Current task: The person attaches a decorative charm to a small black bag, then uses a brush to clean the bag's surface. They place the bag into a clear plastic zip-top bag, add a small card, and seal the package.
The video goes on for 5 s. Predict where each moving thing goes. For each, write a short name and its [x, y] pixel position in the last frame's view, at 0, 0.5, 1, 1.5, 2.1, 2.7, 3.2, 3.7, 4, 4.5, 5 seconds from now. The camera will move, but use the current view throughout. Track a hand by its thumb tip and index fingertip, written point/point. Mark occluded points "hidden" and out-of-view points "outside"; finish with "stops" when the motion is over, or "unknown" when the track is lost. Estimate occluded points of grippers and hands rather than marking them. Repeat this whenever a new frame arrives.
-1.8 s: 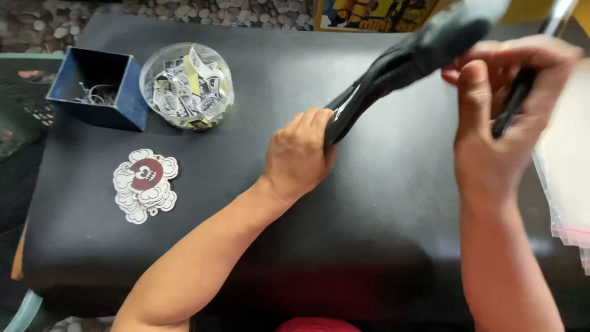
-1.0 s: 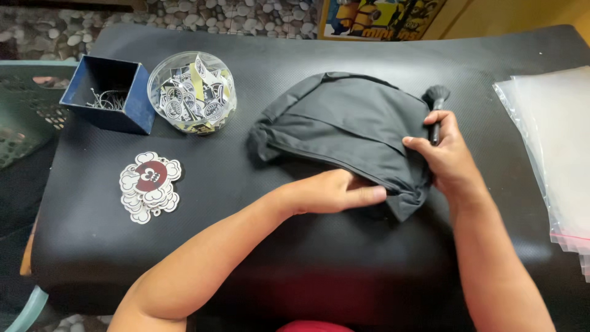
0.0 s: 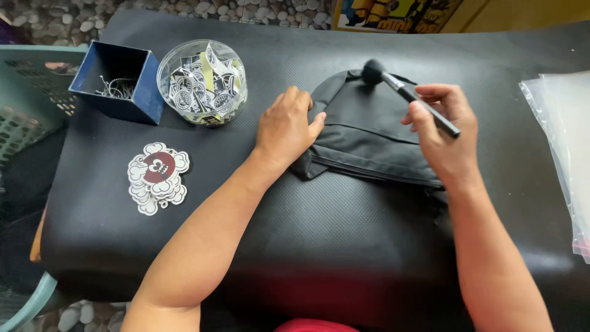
black makeup brush: [410, 97] [369, 129] [392, 103] [460, 96] [484, 99] [464, 95] [419, 93] [387, 130] [431, 124] [401, 142] [352, 147]
left hand: [322, 119]/[307, 112] [311, 106]/[307, 116] [311, 105]/[310, 116] [312, 106]/[303, 122] [323, 112]/[304, 103] [360, 71]/[349, 75] [364, 67]/[353, 77] [350, 67]/[343, 78] [337, 128]/[335, 107] [311, 112]/[314, 109] [286, 115]/[292, 116]
right hand: [418, 105]/[422, 90] [374, 137]/[372, 125] [396, 112]/[399, 101] [461, 104]/[464, 98] [492, 93]/[490, 100] [469, 93]/[465, 91] [419, 101]/[421, 88] [396, 125]/[384, 127] [447, 108]/[427, 119] [395, 133]/[391, 137] [362, 149]/[353, 141]

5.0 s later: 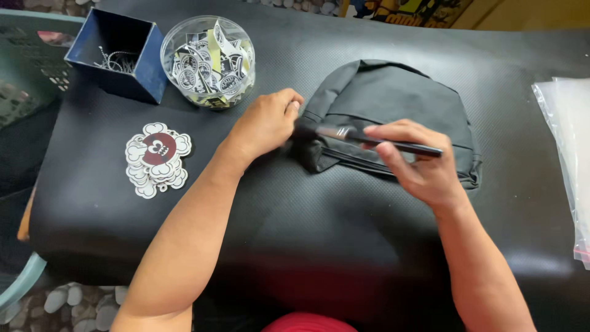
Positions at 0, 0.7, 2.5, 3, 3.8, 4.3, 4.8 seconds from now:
black zippered pouch: [389, 118] [386, 117] [399, 122] [401, 131] [405, 148] [385, 150] [380, 147]
black makeup brush: [367, 140] [385, 136] [513, 165] [439, 141] [293, 94] [465, 121] [383, 118]
left hand: [295, 104]/[301, 105] [307, 126]/[304, 117] [308, 132]/[303, 119] [310, 131]/[307, 120] [308, 90]/[304, 113] [325, 131]/[316, 120] [297, 127]/[294, 124]
right hand: [377, 143]/[368, 134] [397, 135]/[386, 131] [491, 149]/[516, 153] unknown

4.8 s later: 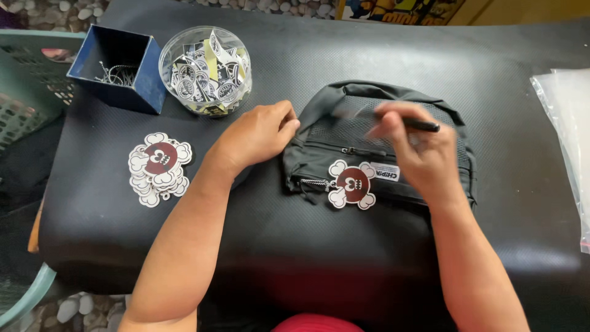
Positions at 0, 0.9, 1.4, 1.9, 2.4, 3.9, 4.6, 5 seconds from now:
black zippered pouch: [378, 146] [384, 145] [383, 146] [382, 145] [377, 141] [380, 143] [380, 131] [385, 130]
black makeup brush: [378, 117] [537, 138] [527, 168] [510, 145] [420, 127] [237, 172] stops
left hand: [295, 130]/[291, 127] [303, 137]/[288, 130] [302, 138]/[289, 132] [303, 137]/[289, 131] [305, 136]/[290, 131] [304, 109]/[293, 105] [309, 120]/[303, 98] [319, 134]/[315, 128]
right hand: [389, 116]/[381, 110] [548, 127]/[529, 133] [569, 140]/[535, 158] [540, 135]/[507, 138] [425, 145]/[417, 135] [346, 143]/[344, 124] [433, 119]/[452, 96] [348, 207]/[344, 153]

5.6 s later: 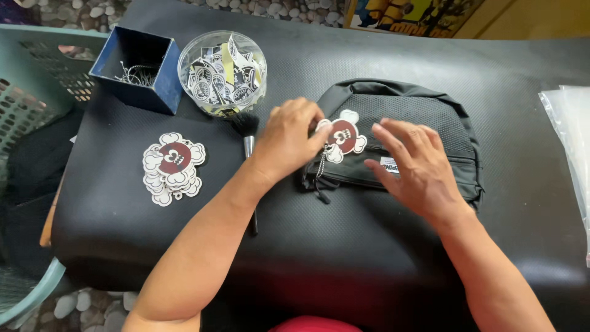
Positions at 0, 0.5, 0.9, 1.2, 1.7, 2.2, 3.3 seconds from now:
black zippered pouch: [395, 140] [395, 140] [395, 140] [395, 140] [391, 137] [391, 140] [405, 212]
left hand: [330, 131]/[320, 124] [323, 162]/[312, 154] [320, 157]/[313, 156] [317, 146]/[311, 139] [316, 140]/[302, 123] [320, 136]/[302, 122] [337, 153]/[349, 122]
right hand: [367, 164]/[372, 129] [350, 165]/[351, 153] [330, 157]/[331, 153] [337, 154]/[339, 135] [388, 124]/[402, 101] [438, 117]/[455, 95] [452, 203]/[473, 168]

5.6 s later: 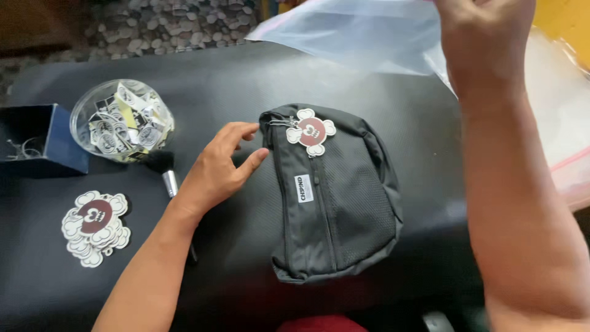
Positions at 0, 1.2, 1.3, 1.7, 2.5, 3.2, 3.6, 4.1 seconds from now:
black zippered pouch: [334, 194] [368, 190] [386, 189] [418, 192] [400, 194] [400, 194] [400, 194] [416, 195]
left hand: [263, 152]/[257, 127] [228, 132]/[218, 115] [229, 132]/[218, 116] [244, 147]/[217, 115] [284, 178]/[275, 174] [256, 127]/[253, 126] [262, 135]/[259, 136] [280, 139]/[272, 144]

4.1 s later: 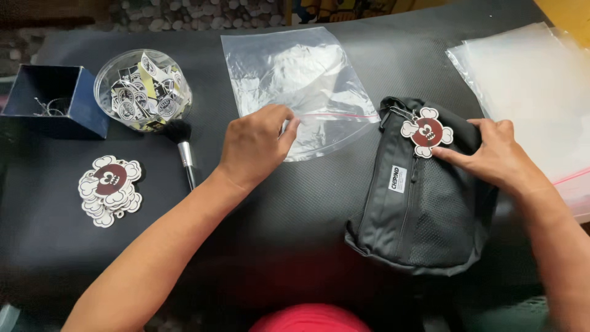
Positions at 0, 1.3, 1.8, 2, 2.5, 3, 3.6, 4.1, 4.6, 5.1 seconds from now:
black zippered pouch: [426, 189] [414, 215] [410, 220] [403, 221] [364, 204] [358, 191] [336, 153] [320, 137] [314, 129] [308, 111]
clear zip-top plastic bag: [300, 90] [338, 87] [337, 85] [338, 87] [336, 91] [337, 97] [331, 96] [322, 94] [317, 91] [315, 87]
left hand: [294, 121]/[286, 125] [349, 137]/[356, 149] [347, 142]/[354, 151] [341, 144]/[349, 153] [331, 148]/[339, 157] [309, 166]/[302, 161] [284, 163]/[290, 150] [277, 162]/[275, 151] [275, 157]/[272, 150] [275, 159]/[272, 140]
right hand: [434, 154]/[472, 122] [424, 168]/[459, 131] [450, 197]/[475, 194] [447, 187]/[454, 198] [417, 199]/[423, 160] [416, 197]/[417, 174] [386, 204]/[398, 173] [359, 183]/[363, 179] [336, 182]/[342, 181] [344, 154]/[350, 162]

